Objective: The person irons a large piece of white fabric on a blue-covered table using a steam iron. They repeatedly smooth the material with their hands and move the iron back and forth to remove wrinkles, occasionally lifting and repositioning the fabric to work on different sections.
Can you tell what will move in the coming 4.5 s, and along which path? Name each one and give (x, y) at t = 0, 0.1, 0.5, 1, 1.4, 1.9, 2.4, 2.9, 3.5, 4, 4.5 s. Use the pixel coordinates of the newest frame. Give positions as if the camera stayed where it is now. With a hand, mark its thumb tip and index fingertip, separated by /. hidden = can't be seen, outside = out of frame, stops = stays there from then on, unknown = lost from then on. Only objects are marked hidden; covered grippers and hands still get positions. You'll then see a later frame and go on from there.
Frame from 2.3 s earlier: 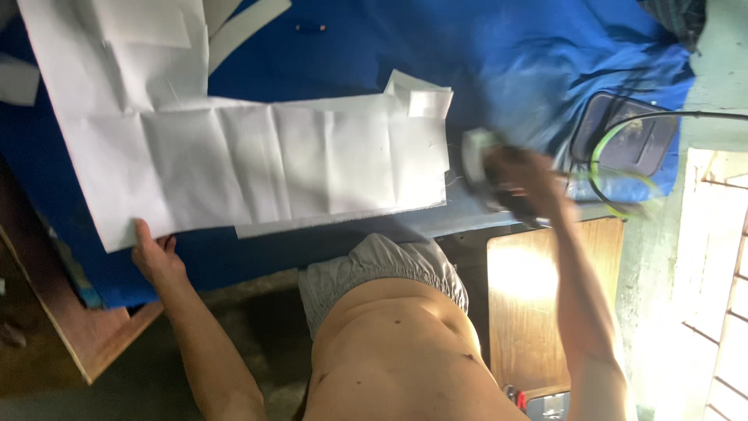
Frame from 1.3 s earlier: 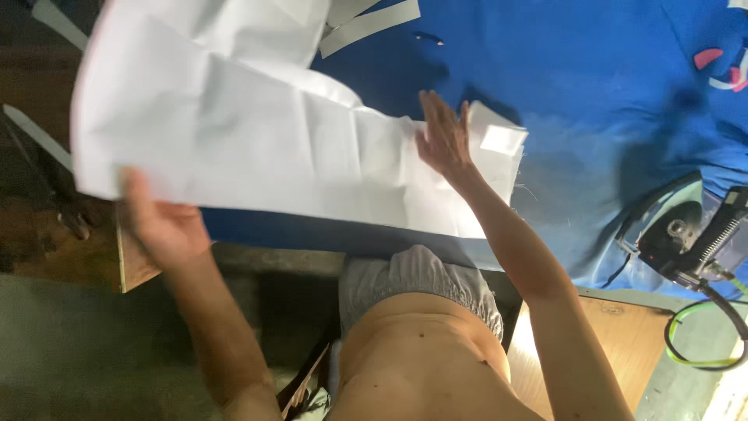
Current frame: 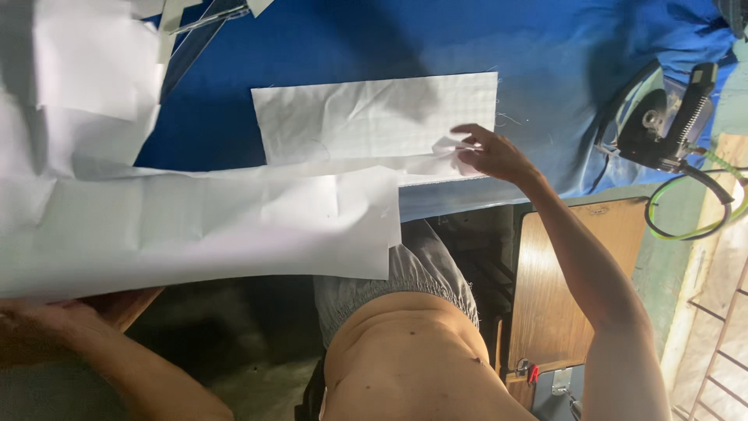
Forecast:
steam iron: (652, 119) (652, 119) (652, 119) (652, 119) (652, 119) (652, 119) (652, 119) (652, 119) (652, 119) (655, 120) (517, 144)
large white fabric piece with long strip: (152, 210) (146, 208) (135, 219) (126, 221) (103, 249) (137, 231) (166, 228) (178, 222) (204, 212) (210, 219) (218, 217)
left hand: outside outside outside (254, 177)/(256, 172) (188, 160)/(175, 175) (184, 161)/(164, 145) (421, 168)/(421, 158) (440, 160)/(443, 149) (445, 144)/(458, 125) stops
right hand: (461, 154)/(451, 131) (459, 150)/(464, 122) (437, 153)/(440, 148) (423, 152)/(421, 146) (449, 163)/(461, 175) (466, 147)/(476, 157) (441, 153)/(453, 148) (432, 143)/(447, 147) (625, 77)/(627, 67) (683, 81)/(670, 112) (516, 167)/(535, 154)

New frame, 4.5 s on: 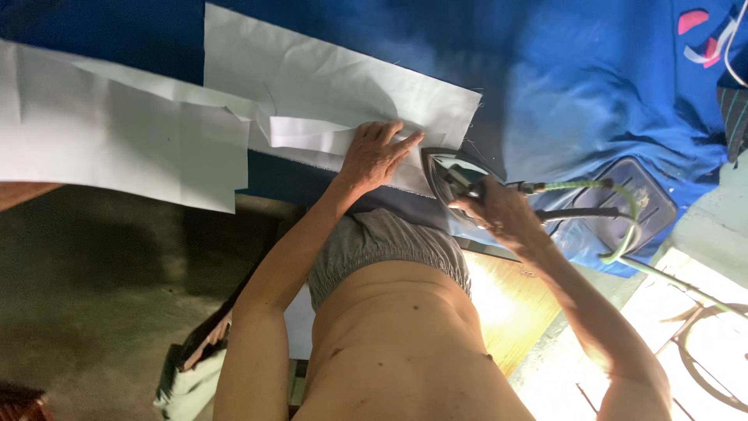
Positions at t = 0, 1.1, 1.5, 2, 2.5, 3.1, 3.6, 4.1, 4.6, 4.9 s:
steam iron: (463, 182) (396, 150) (365, 142) (295, 121) (236, 97) (222, 93) (224, 95) (219, 95) (224, 92) (248, 101)
large white fabric piece with long strip: (105, 129) outside outside outside outside outside outside outside outside outside
left hand: (406, 151)/(422, 135) (129, 82)/(120, 87) (98, 58)/(82, 64) (90, 42)/(57, 24) (170, 80)/(143, 85) (162, 79)/(147, 88) (152, 75)/(143, 84) (160, 76)/(149, 84) stops
right hand: (449, 205)/(477, 199) (380, 186)/(404, 161) (342, 177)/(376, 163) (253, 153)/(294, 133) (192, 125)/(239, 116) (167, 118)/(219, 112) (171, 121)/(222, 116) (160, 114)/(219, 114) (172, 112)/(225, 114) (202, 128)/(250, 124)

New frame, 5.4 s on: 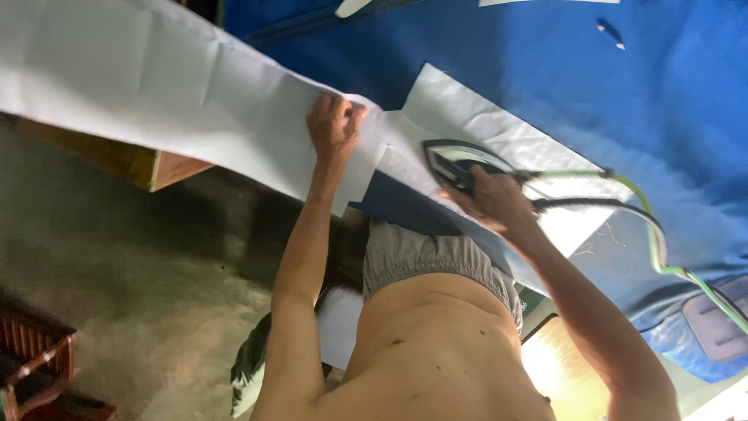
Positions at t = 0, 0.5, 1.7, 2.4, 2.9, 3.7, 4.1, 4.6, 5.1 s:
steam iron: (470, 168) (420, 145) (438, 156) (544, 225) (502, 197) (512, 199) (563, 230) (515, 208) (499, 198)
large white fabric piece with long strip: (175, 88) (230, 103) (198, 96) (225, 96) (236, 97) (220, 96) (225, 98) (214, 93) (211, 94)
left hand: (369, 109)/(349, 114) (365, 114)/(349, 118) (367, 112)/(350, 115) (370, 108)/(352, 113) (369, 106)/(351, 113) (368, 105)/(353, 113) (371, 108)/(351, 113) (372, 113)/(361, 113) (373, 114)/(362, 105)
right hand: (442, 196)/(475, 189) (400, 160)/(431, 164) (411, 177)/(443, 179) (549, 253)/(573, 250) (504, 220)/(533, 219) (508, 225)/(535, 227) (572, 258)/(600, 262) (523, 242)/(548, 238) (501, 225)/(526, 226)

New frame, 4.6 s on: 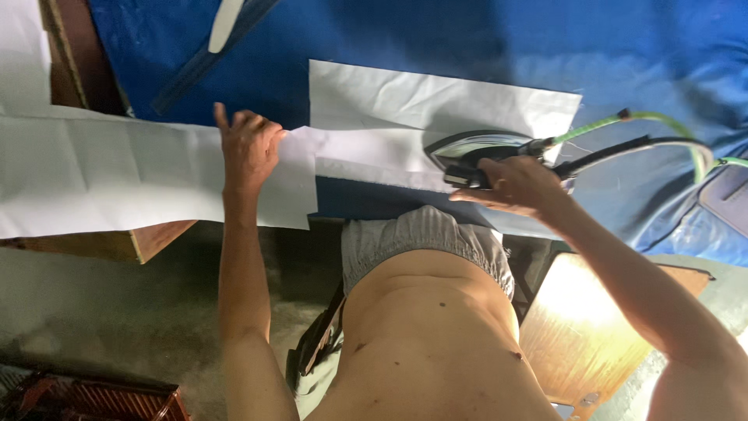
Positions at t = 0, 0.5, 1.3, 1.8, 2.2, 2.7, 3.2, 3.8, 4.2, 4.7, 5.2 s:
steam iron: (482, 159) (459, 155) (486, 162) (406, 152) (562, 162) (717, 196) (681, 164) (716, 178) stops
large white fabric piece with long strip: (129, 173) (127, 176) (162, 169) (141, 175) (107, 168) (136, 186) (115, 173) (198, 176) (200, 144) (285, 155) (265, 156)
left hand: (286, 128)/(279, 132) (288, 129)/(278, 124) (284, 133)/(281, 125) (286, 136)/(275, 122) (269, 145)/(265, 144) (264, 190)/(275, 180) (299, 151)/(278, 153) (385, 170)/(374, 166) (355, 166)/(356, 153) (350, 152)/(357, 143) (362, 145)/(355, 134)
right hand: (464, 201)/(491, 188) (432, 193)/(464, 183) (456, 201)/(481, 180) (373, 183)/(400, 174) (561, 164)/(573, 180) outside/(734, 206) (635, 195)/(636, 101) (554, 119)/(562, 122) (487, 157)/(519, 157) (470, 157)/(499, 153) (528, 172)/(531, 165)

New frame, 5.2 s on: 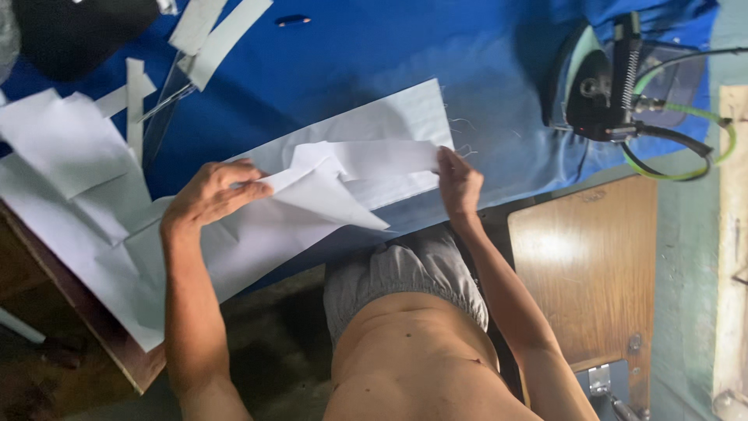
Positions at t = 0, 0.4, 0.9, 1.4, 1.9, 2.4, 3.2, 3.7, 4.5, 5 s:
steam iron: (594, 87) (594, 87) (594, 87) (594, 87) (594, 87) (602, 90) (437, 150) (435, 157) (439, 146) (441, 143)
large white fabric piece with long strip: (199, 240) (191, 234) (242, 226) (247, 227) (249, 223) (248, 239) stops
left hand: (271, 193)/(263, 187) (327, 146)/(321, 142) (335, 157)/(329, 146) (295, 212)/(273, 190) (287, 186)/(262, 168) (281, 186)/(259, 170) (441, 178)/(430, 143) (445, 187)/(438, 164) (456, 172)/(435, 156) (454, 170)/(438, 152)
right hand: (440, 156)/(441, 149) (495, 83)/(512, 59) (456, 94)/(472, 68) (391, 162)/(390, 128) (442, 125)/(428, 92) (623, 32)/(615, 58) (416, 132)/(438, 147) (412, 148)/(431, 160) (415, 133)/(432, 146) (417, 128)/(432, 141)

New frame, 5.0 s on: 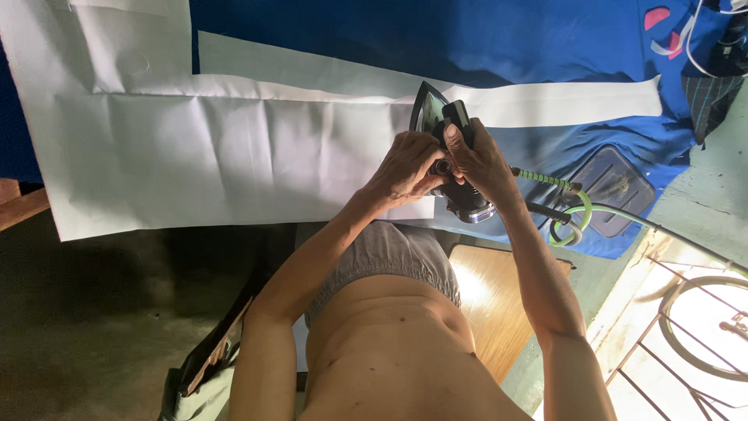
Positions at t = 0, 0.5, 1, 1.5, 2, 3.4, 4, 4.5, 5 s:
steam iron: (448, 150) (451, 149) (439, 153) (396, 116) (301, 105) (302, 96) (195, 86) (262, 95) (227, 90)
left hand: (447, 181)/(444, 157) (450, 181)/(445, 158) (396, 159)/(394, 144) (319, 132)/(320, 105) (248, 124)/(247, 100) (141, 155)/(134, 141) (150, 150)/(141, 136) (169, 157)/(162, 141) (167, 155)/(159, 137)
right hand: (450, 124)/(451, 144) (455, 121)/(455, 143) (427, 161)/(441, 155) (384, 150)/(393, 120) (283, 144)/(310, 117) (280, 135)/(319, 122) (157, 125)/(210, 109) (227, 133)/(274, 120) (176, 128)/(207, 112)

